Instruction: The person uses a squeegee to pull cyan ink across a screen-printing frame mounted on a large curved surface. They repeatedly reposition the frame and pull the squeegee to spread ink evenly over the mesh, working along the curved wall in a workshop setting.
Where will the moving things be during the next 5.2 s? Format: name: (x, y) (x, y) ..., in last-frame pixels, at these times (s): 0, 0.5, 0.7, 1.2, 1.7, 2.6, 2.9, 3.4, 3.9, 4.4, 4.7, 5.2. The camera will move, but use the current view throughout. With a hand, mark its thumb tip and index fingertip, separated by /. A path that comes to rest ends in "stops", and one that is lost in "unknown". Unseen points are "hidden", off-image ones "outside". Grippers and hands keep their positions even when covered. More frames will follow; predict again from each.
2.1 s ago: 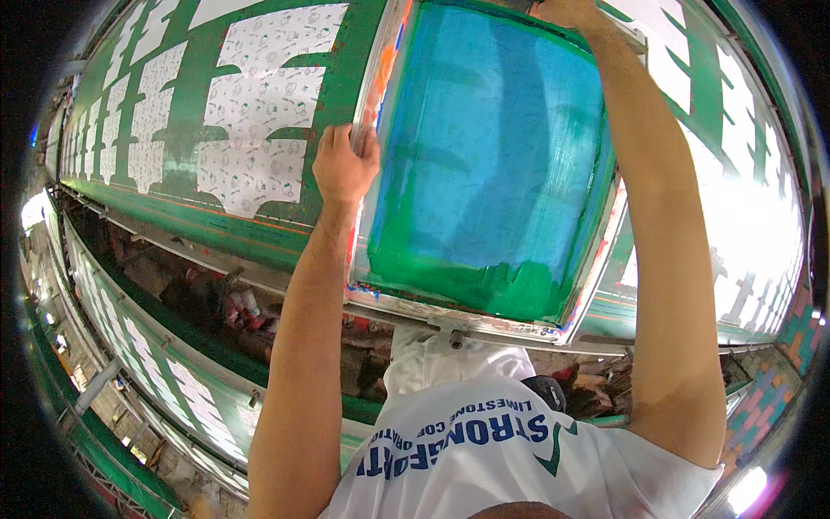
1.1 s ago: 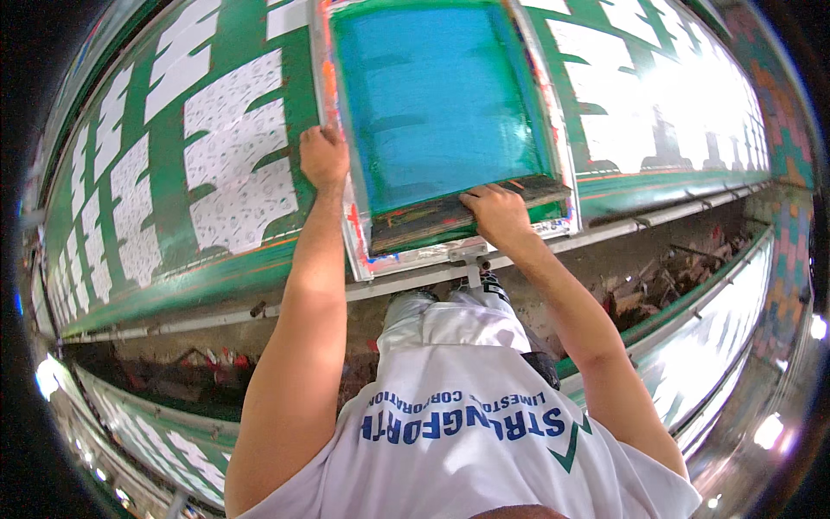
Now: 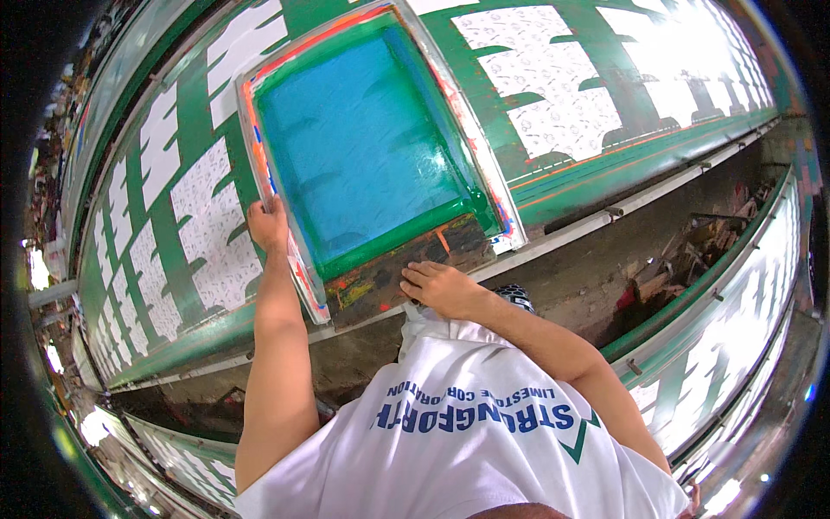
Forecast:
screen-printing frame with blue mesh: (366, 153) (364, 154) (358, 151) (384, 124) (514, 82) (538, 87) (540, 89) (543, 94) (543, 91) (542, 93) (536, 92) (533, 93)
paint-stained wooden squeegee: (409, 271) (406, 273) (406, 273) (421, 261) (562, 202) (580, 199) (582, 196) (588, 177) (593, 181) (536, 77) (500, 21) (499, 15)
left hand: (277, 196)/(265, 205) (273, 200)/(264, 208) (272, 202)/(259, 208) (271, 182)/(259, 187) (402, 115)/(381, 123) (456, 113)/(432, 120) (464, 110)/(442, 116) (467, 107)/(440, 112) (463, 105)/(445, 113) (451, 115)/(446, 119) (448, 120)/(442, 121) (448, 122)/(441, 121)
right hand: (422, 299)/(405, 281) (485, 189)/(499, 176) (485, 194)/(494, 173) (515, 172)/(521, 144) (619, 136)/(621, 118) (631, 141)/(635, 123) (629, 195)/(618, 165) (614, 179)/(595, 162) (606, 179)/(592, 164) (552, 81)/(544, 74) (510, 24)/(509, 22) (508, 17)/(505, 12)

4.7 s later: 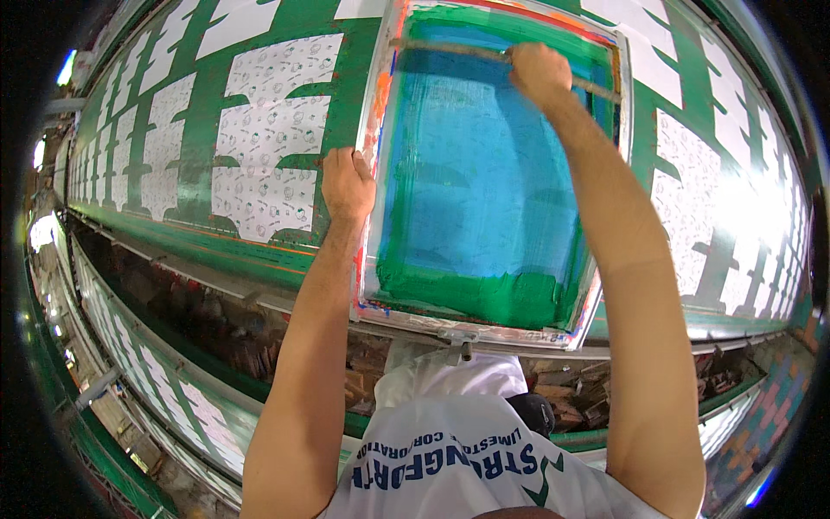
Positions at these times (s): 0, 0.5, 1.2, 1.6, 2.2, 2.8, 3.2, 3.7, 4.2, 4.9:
screen-printing frame with blue mesh: (490, 166) (489, 165) (490, 177) (495, 174) (495, 164) (498, 164) (506, 158) (643, 198) (671, 222) (652, 222)
paint-stained wooden squeegee: (508, 60) (509, 52) (516, 135) (477, 294) (472, 316) (465, 315) (463, 322) (605, 322) (638, 330) (646, 333)
left hand: (359, 154)/(355, 151) (356, 157)/(352, 152) (357, 157)/(354, 157) (371, 142)/(358, 143) (374, 145)/(349, 140) (363, 149)/(340, 146) (355, 147)/(333, 153) (533, 147)/(505, 148) (593, 190)/(572, 189) (600, 192)/(576, 185)
right hand: (517, 70)/(520, 66) (518, 60)/(522, 52) (528, 142)/(534, 136) (490, 294)/(486, 276) (478, 332)/(475, 309) (570, 276)/(599, 254) (583, 287)/(610, 260) (680, 284)/(695, 265) (692, 296)/(705, 278) (654, 346)/(662, 328)

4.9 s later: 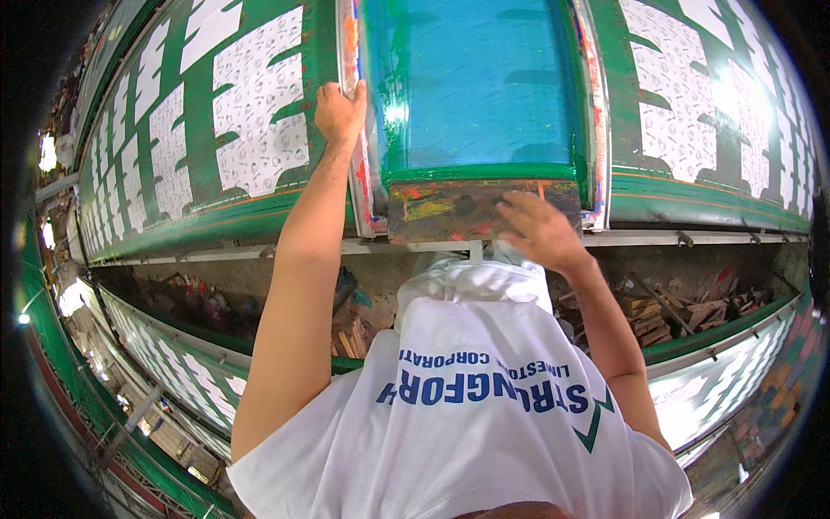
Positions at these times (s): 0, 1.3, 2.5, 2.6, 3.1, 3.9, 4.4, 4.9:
screen-printing frame with blue mesh: (477, 84) (468, 73) (458, 63) (459, 64) (467, 77) stops
paint-stained wooden squeegee: (482, 211) (475, 141) outside outside outside (489, 173) (489, 209) (491, 216)
left hand: (364, 84)/(339, 90) (361, 81)/(352, 89) (372, 87)/(356, 81) (371, 88)/(356, 82) (366, 85)/(352, 81) stops
right hand: (515, 230)/(509, 200) (495, 148)/(481, 128) outside outside (472, 4)/outside (502, 179)/(492, 167) (509, 221)/(488, 190) (590, 166)/(608, 151)

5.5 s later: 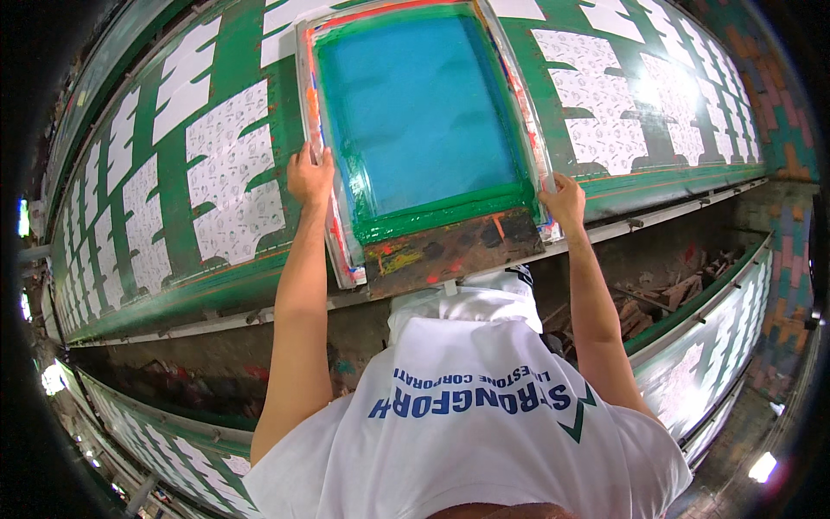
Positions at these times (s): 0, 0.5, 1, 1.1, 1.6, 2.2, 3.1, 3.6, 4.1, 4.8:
screen-printing frame with blue mesh: (418, 125) (480, 99) (586, 96) (589, 96) (589, 111) (568, 121) (587, 109) (582, 105) (579, 111) (582, 104)
paint-stained wooden squeegee: (453, 252) (499, 232) (611, 211) (616, 211) (608, 214) (623, 209) (616, 181) (572, 62) (566, 50) (542, 10)
left hand: (327, 151)/(307, 144) (353, 116)/(341, 108) (504, 103)/(492, 95) (512, 104)/(502, 95) (507, 109)/(495, 98) (509, 114)/(501, 103) (514, 114)/(516, 101) (508, 124)/(513, 105) stops
right hand: (543, 193)/(549, 178) (584, 179)/(591, 160) (651, 173)/(655, 157) (653, 174)/(657, 159) (652, 174)/(653, 162) (633, 224)/(623, 210) (627, 186)/(615, 167) (585, 68)/(568, 59) (574, 50)/(560, 44) (550, 13)/(545, 10)

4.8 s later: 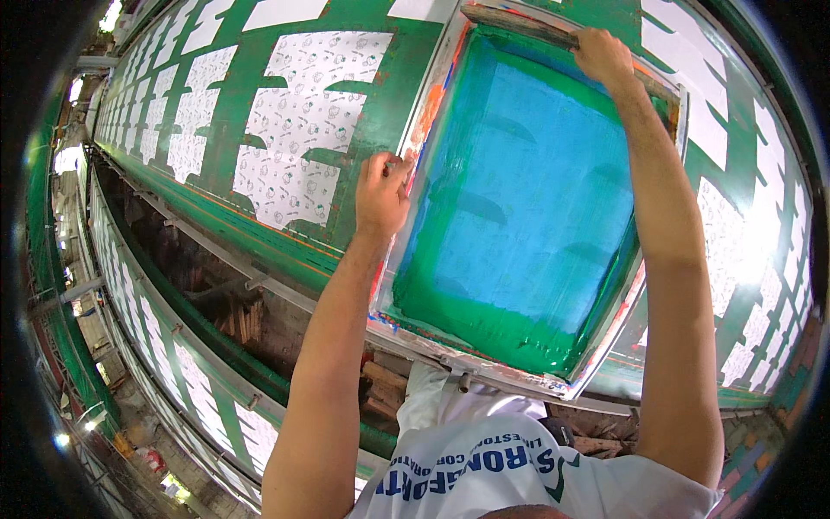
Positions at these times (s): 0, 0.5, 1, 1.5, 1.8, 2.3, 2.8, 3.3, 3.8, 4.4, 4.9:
screen-printing frame with blue mesh: (534, 197) (526, 209) (527, 207) (524, 203) (526, 201) (524, 195) (521, 190) (519, 197) (517, 218) (520, 210) (510, 191)
paint-stained wooden squeegee: (571, 42) (515, 141) (485, 327) (496, 310) (549, 217) (594, 73) (590, 70) (562, 212) (484, 335) (477, 349) (459, 324)
left hand: (397, 181)/(413, 158) (395, 174)/(410, 157) (404, 167)/(418, 152) (406, 163)/(418, 149) (399, 169)/(413, 154) (384, 174)/(399, 159) (381, 174)/(397, 159) (393, 164)/(407, 148) (418, 155)/(420, 142) (411, 154)/(404, 139) (400, 153)/(396, 129)
right hand: (579, 49)/(579, 43) (549, 146)/(539, 138) (498, 334)/(487, 312) (503, 325)/(496, 301) (557, 232)/(550, 212) (597, 82)/(589, 67) (596, 76)/(593, 74) (562, 217)/(562, 213) (491, 344)/(490, 320) (474, 356)/(480, 333) (566, 347)/(587, 333)

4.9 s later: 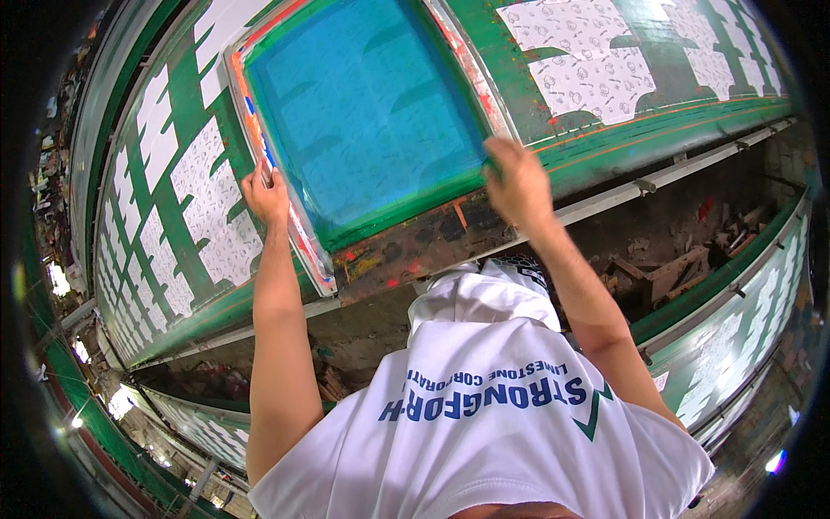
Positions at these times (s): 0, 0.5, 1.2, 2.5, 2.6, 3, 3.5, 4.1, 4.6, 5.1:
screen-printing frame with blue mesh: (366, 123) (367, 112) (529, 41) (558, 64) (557, 58) (564, 54) stops
paint-stained wooden squeegee: (425, 244) (421, 246) (586, 171) (630, 163) (625, 161) (623, 152) (551, 12) outside outside (601, 103)
left hand: (275, 170)/(260, 160) (273, 173)/(258, 164) (392, 74)/(368, 61) (466, 75)/(447, 60) (469, 69)/(450, 54) (471, 62)/(459, 51) (473, 64)/(461, 54) (469, 70)/(458, 56) (468, 68)/(458, 55) (468, 58)/(458, 50)
right hand: (485, 177)/(487, 150) (502, 151)/(513, 123) (646, 92)/(648, 71) (655, 187)/(645, 160) (648, 178)/(633, 162) (635, 154)/(623, 130) (574, 18)/(552, 5) outside outside (622, 104)/(601, 91)

